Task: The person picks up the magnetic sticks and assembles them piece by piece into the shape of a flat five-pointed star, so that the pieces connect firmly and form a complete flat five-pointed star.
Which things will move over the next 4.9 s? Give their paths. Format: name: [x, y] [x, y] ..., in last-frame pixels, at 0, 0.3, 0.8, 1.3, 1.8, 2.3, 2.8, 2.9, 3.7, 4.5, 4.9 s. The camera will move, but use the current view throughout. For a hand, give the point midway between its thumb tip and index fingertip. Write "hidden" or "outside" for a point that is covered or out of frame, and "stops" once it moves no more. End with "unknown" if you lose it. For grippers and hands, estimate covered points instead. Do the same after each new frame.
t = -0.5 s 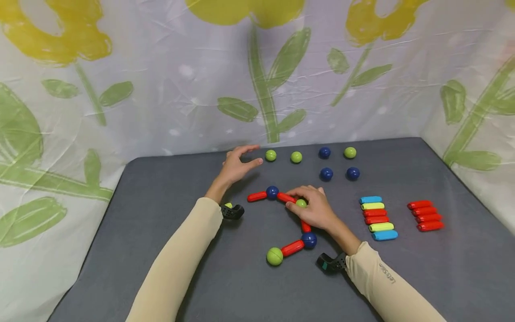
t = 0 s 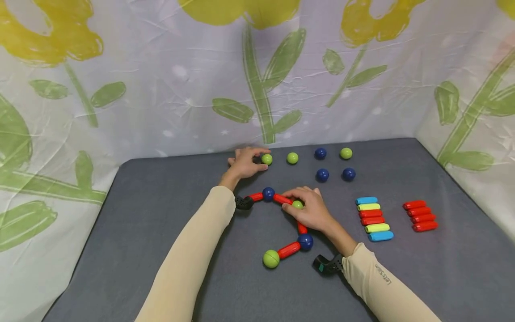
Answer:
magnetic assembly of red sticks and balls: [288, 223] [289, 222] [286, 227] [287, 235] [290, 244] [290, 244] [289, 233] [289, 232] [269, 231] stops
green magnetic ball: [266, 159] [258, 165] [242, 191] [245, 207] [248, 210] [250, 211] [267, 189] [268, 189] [266, 197] stops
left hand: [263, 159] [254, 166] [240, 192] [243, 206] [245, 210] [247, 211] [252, 225] [252, 253] [235, 212] stops
right hand: [275, 201] [276, 201] [278, 204] [267, 199] [263, 211] [262, 214] [275, 197] [277, 196] [275, 205] stops

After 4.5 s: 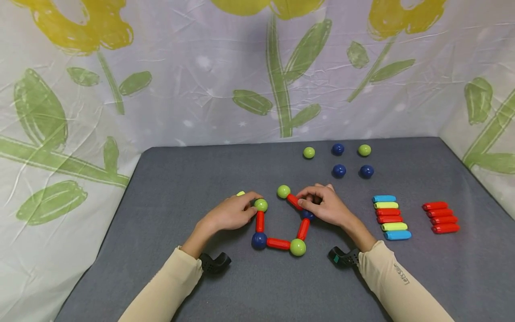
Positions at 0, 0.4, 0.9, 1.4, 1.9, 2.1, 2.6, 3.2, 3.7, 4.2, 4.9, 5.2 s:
yellow-green magnetic stick: [238, 197] [238, 197] [239, 198] [242, 195] [265, 189] [266, 191] [272, 202] [271, 203] [268, 200] [265, 202] stops
green magnetic ball: [284, 191] [284, 191] [284, 192] [284, 192] [283, 193] [283, 194] [283, 193] [282, 194] [280, 191] [276, 191] [273, 189] [273, 187]
left hand: [254, 203] [255, 203] [234, 185] [239, 195] [260, 187] [262, 190] [268, 201] [260, 211] [253, 208] stops

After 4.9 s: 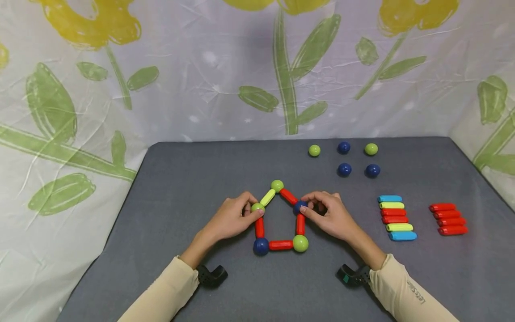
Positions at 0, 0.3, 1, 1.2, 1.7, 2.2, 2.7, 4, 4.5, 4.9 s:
magnetic assembly of red sticks and balls: [281, 222] [278, 220] [280, 220] [281, 220] [280, 220] [281, 220] [281, 219] [275, 217] [272, 211] [272, 209]
yellow-green magnetic stick: [268, 197] [266, 196] [268, 197] [268, 196] [268, 196] [268, 195] [269, 194] [266, 192] [261, 188] [261, 188]
green magnetic ball: [278, 186] [277, 185] [277, 185] [277, 185] [278, 185] [277, 185] [278, 184] [277, 182] [271, 178] [270, 178]
light blue magnetic stick: [404, 236] [404, 236] [404, 236] [404, 236] [404, 236] [404, 236] [404, 236] [404, 236] [402, 238] [354, 242]
left hand: [255, 209] [254, 207] [261, 218] [263, 228] [264, 228] [264, 228] [266, 226] [265, 237] [262, 234] [268, 230]
right hand: [295, 206] [294, 206] [286, 218] [283, 224] [283, 223] [284, 222] [284, 222] [384, 231] [391, 239] [342, 241]

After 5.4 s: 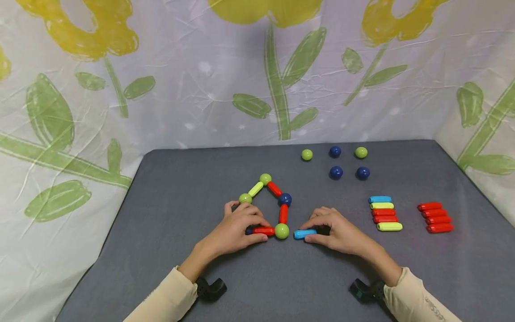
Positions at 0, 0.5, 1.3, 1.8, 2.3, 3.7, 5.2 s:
magnetic assembly of red sticks and balls: [266, 210] [266, 211] [254, 214] stops
light blue magnetic stick: [305, 233] [300, 230] [285, 235] stops
yellow-green magnetic stick: [389, 226] [389, 226] [389, 226] [389, 226] [389, 226] [296, 220] [285, 220]
left hand: [263, 233] [263, 235] [259, 234] [272, 239] [268, 240] [269, 238] [271, 237]
right hand: [296, 235] [290, 229] [290, 226] [299, 223] [364, 225] [289, 222] [282, 217]

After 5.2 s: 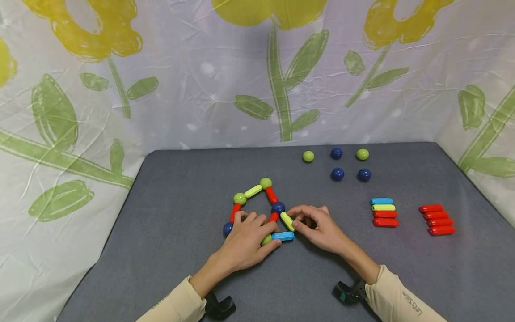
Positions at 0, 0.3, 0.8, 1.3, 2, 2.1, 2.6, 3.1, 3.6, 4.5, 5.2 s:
magnetic assembly of red sticks and balls: [254, 216] [254, 215] [255, 216] [253, 215] [253, 215] [253, 215] [253, 214] [254, 214] [254, 214] [262, 204] [262, 208]
yellow-green magnetic stick: [253, 191] [253, 191] [253, 191] [252, 189] [252, 189] [252, 189] [252, 189] [253, 190] [252, 190] [274, 183] [278, 189]
green magnetic ball: [266, 183] [266, 184] [266, 184] [266, 183] [265, 183] [265, 183] [265, 183] [266, 183] [266, 183] [289, 182] [294, 193]
light blue magnetic stick: [283, 236] [283, 236] [283, 237] [280, 236] [280, 236] [280, 236] [280, 236] [281, 235] [281, 236] [271, 234] [261, 242]
yellow-green magnetic stick: [287, 221] [287, 221] [289, 222] [286, 222] [286, 221] [286, 221] [286, 221] [288, 220] [288, 220] [287, 225] [277, 235]
dark blue magnetic ball: [337, 174] [337, 174] [337, 174] [337, 174] [317, 198] [314, 203] [305, 230] [299, 234] [299, 235] [288, 244] [273, 255]
left hand: [273, 238] [273, 238] [273, 238] [270, 238] [271, 238] [271, 238] [271, 238] [271, 238] [272, 238] [261, 219] [261, 222]
right hand: [284, 218] [283, 218] [289, 211] [327, 172] [307, 196] [305, 202] [298, 228] [292, 233] [292, 233] [294, 229] [296, 222]

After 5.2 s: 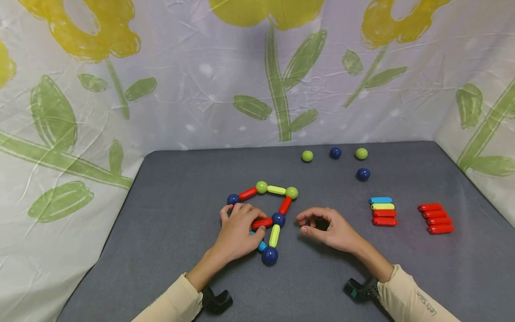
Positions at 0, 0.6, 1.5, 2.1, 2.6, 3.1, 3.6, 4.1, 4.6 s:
red magnetic stick: [385, 221] [378, 222] [369, 223] [325, 229] [306, 226] [294, 225] stops
right hand: [293, 223] [337, 211] [354, 224] [311, 228] [293, 228] [282, 225] [281, 223] stops

